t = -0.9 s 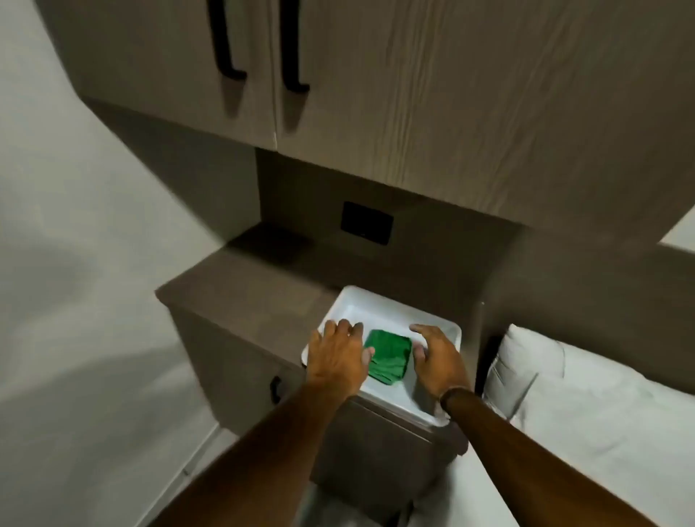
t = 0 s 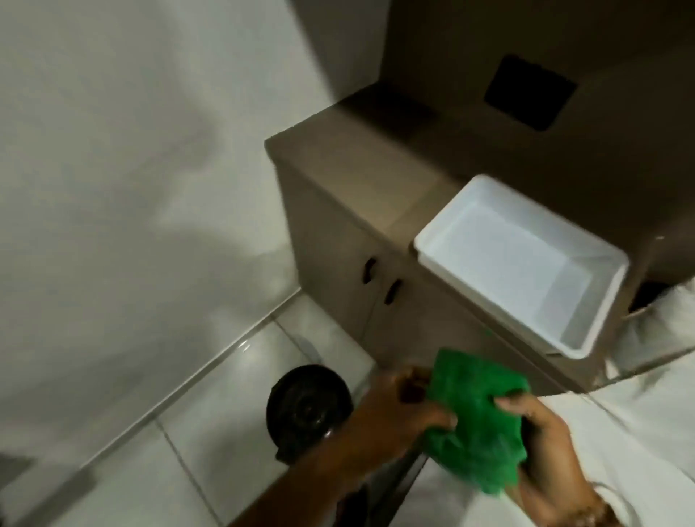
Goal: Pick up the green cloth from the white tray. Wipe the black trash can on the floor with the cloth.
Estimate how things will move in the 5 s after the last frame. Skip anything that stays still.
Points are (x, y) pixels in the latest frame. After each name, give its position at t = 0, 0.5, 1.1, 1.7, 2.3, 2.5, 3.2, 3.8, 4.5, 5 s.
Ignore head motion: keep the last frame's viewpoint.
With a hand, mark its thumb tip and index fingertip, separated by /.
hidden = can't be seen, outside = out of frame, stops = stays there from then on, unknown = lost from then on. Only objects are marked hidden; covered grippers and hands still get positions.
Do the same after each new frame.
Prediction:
green cloth: (476, 418) (331, 447) (311, 384) (269, 406) (354, 408) (354, 446) (300, 397) (300, 434) (305, 413) (299, 402)
left hand: (448, 425)/(448, 396) (301, 482)/(266, 447) (305, 455)/(265, 415) (310, 452)/(266, 417) (312, 454)/(270, 418) (313, 457)/(271, 419) (313, 453)/(270, 417) (313, 446)/(272, 419) stops
right hand: (476, 396)/(431, 370) (329, 439)/(330, 432) (308, 383)/(314, 375) (273, 408)/(267, 398) (348, 396)/(358, 393) (350, 429)/(358, 426) (291, 399)/(296, 377) (303, 444)/(296, 418) (313, 420)/(305, 399) (310, 406)/(300, 387)

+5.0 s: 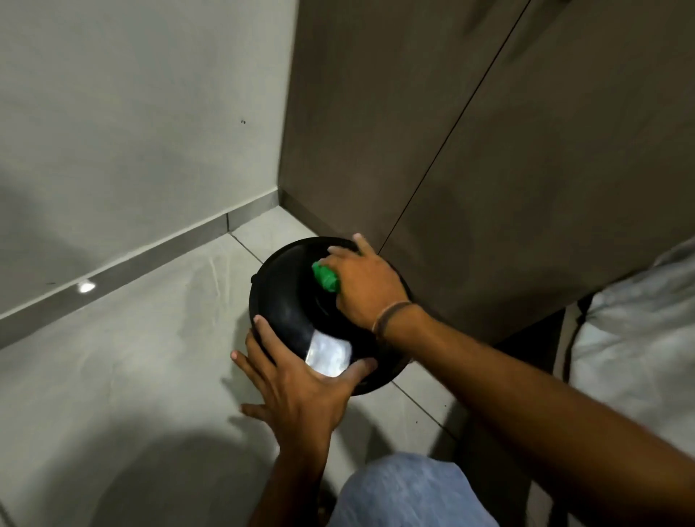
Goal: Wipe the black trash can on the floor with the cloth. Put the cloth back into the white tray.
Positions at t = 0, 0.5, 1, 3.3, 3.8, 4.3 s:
green cloth: (327, 277) (273, 270) (338, 239) hidden hidden hidden
left hand: (376, 363)/(263, 318) (374, 360)/(260, 314) (382, 364)/(264, 311) (374, 363)/(246, 311) unknown
right hand: (345, 292)/(320, 260) (284, 282)/(274, 268) (326, 246)/(333, 245) unknown

